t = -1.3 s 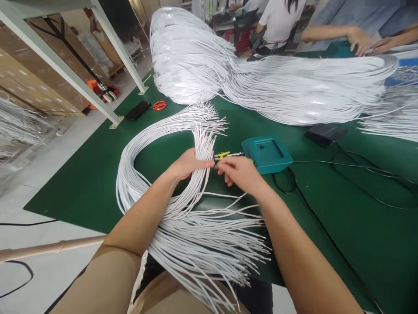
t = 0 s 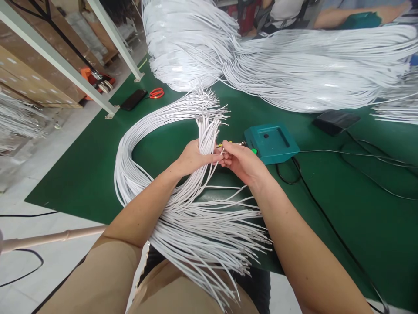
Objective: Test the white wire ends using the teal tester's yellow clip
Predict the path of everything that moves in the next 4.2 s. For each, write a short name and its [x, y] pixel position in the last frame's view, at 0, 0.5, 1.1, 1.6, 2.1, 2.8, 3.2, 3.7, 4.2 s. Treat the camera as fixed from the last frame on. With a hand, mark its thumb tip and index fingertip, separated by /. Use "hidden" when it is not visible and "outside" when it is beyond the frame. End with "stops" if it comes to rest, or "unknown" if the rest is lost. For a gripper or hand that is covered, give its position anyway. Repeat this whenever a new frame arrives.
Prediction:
single white wire: hidden hidden hidden hidden hidden [205, 181] [208, 169] stops
left hand: [223, 158]/[216, 152] [221, 154]/[219, 140] [217, 152]/[215, 143] [215, 151]/[213, 144] [216, 153]/[214, 147] [213, 150]/[211, 142] [214, 153]/[212, 143] [215, 159]/[213, 155] [218, 161]/[213, 154]
right hand: [222, 141]/[223, 153] [219, 145]/[219, 148] [229, 146]/[226, 143] [234, 144]/[230, 146] [248, 135]/[251, 124] [207, 171]/[209, 176] [207, 163]/[208, 170] [214, 151]/[216, 153] [217, 149]/[222, 156]

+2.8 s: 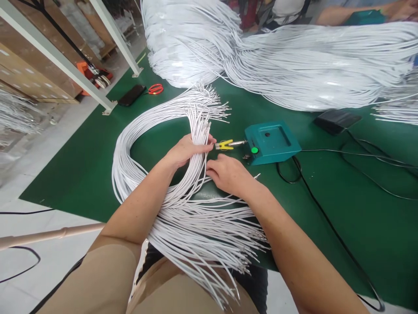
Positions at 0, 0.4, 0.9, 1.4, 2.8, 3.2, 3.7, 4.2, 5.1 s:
single white wire: [205, 179] [208, 167] [208, 168] [209, 168] [210, 167] [208, 164] [207, 163] [208, 164] hidden
left hand: [214, 148]/[212, 139] [215, 151]/[213, 141] [216, 157]/[214, 153] [219, 159]/[214, 152] [216, 158]/[222, 145] [215, 154]/[219, 142] [216, 152]/[215, 142] [216, 154]/[215, 145] [213, 151]/[213, 141]
right hand: [208, 169]/[210, 175] [207, 161]/[209, 168] [215, 149]/[217, 151] [219, 147]/[223, 154] [224, 148]/[221, 154] [228, 143]/[224, 142] [233, 143]/[230, 144] [235, 139]/[233, 137] [206, 168]/[205, 164]

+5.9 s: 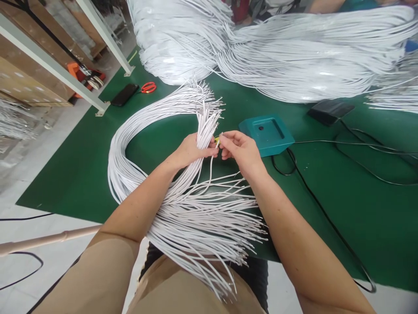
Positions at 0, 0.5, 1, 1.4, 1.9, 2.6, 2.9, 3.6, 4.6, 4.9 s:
left hand: [219, 152]/[213, 145] [222, 148]/[213, 144] [226, 153]/[221, 150] [223, 149]/[215, 147] [223, 151]/[225, 135] [217, 148]/[218, 130] [220, 151]/[222, 134] [220, 153]/[223, 137] [211, 149]/[210, 138] [210, 150]/[209, 141]
right hand: [220, 136]/[221, 139] [221, 137]/[221, 140] [226, 130]/[223, 143] [226, 134]/[222, 141] [222, 139]/[222, 140] [225, 136]/[224, 141] [220, 139]/[220, 142] [222, 141]/[221, 143] [229, 141]/[223, 137] [228, 138]/[223, 137]

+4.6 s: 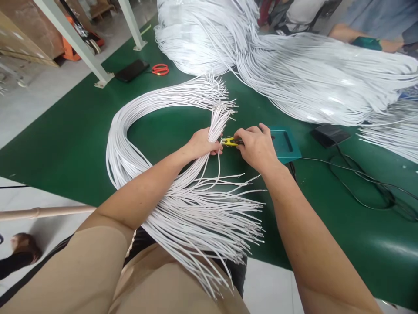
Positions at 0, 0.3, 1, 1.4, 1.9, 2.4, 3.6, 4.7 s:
right hand: [241, 144]/[236, 139] [241, 142]/[235, 140] [241, 141]/[240, 132] [234, 148]/[228, 150] [232, 140]/[228, 144] [240, 137]/[234, 138] [236, 144]/[233, 140] [213, 166]/[211, 167]

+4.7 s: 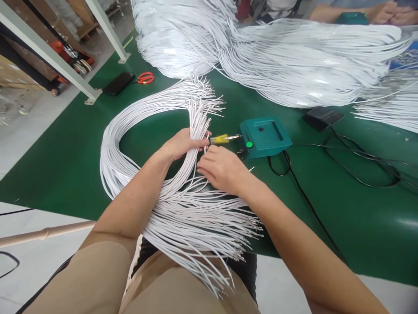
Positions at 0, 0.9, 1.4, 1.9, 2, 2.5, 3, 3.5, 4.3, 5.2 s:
left hand: [211, 143]/[210, 135] [213, 151]/[211, 141] [217, 154]/[214, 143] [218, 154]/[214, 142] [219, 155]/[216, 144] [220, 153]/[216, 142] [218, 153]/[223, 137] [213, 148]/[213, 136] [211, 149]/[210, 139] [218, 153]/[218, 138]
right hand: [202, 166]/[201, 167] [208, 158]/[209, 164] [214, 145]/[218, 147] [222, 140]/[223, 148] [225, 135]/[222, 146] [225, 138]/[223, 146] [221, 141]/[219, 144] [229, 136]/[226, 133] [227, 136]/[226, 138] [270, 150]/[266, 161]

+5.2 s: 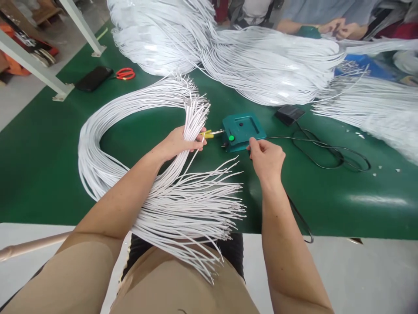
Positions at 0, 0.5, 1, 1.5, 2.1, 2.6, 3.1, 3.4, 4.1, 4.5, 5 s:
bundle of white wires: [176, 167] [178, 174] [175, 183] [171, 171] [171, 164] [175, 166] [173, 166] [173, 165] [175, 165] stops
single white wire: hidden hidden hidden hidden [177, 154] [182, 153] [185, 152] [187, 151] [194, 153] stops
left hand: [204, 145]/[204, 132] [212, 160]/[212, 147] [215, 161]/[212, 156] [201, 143]/[202, 137] [193, 137]/[191, 132] [198, 140]/[194, 132] [200, 142]/[193, 138] [202, 135]/[196, 134] [205, 138]/[200, 136] [204, 138]/[199, 137] [202, 136]/[197, 130]
right hand: [249, 141]/[246, 151] [246, 155]/[250, 163] [266, 160]/[258, 159] [209, 177]/[210, 182] [181, 120]/[191, 126] [185, 127]/[197, 132] [191, 122]/[200, 131] [198, 121]/[199, 127] [203, 116]/[203, 131] [207, 116]/[203, 129] [203, 121]/[201, 127]

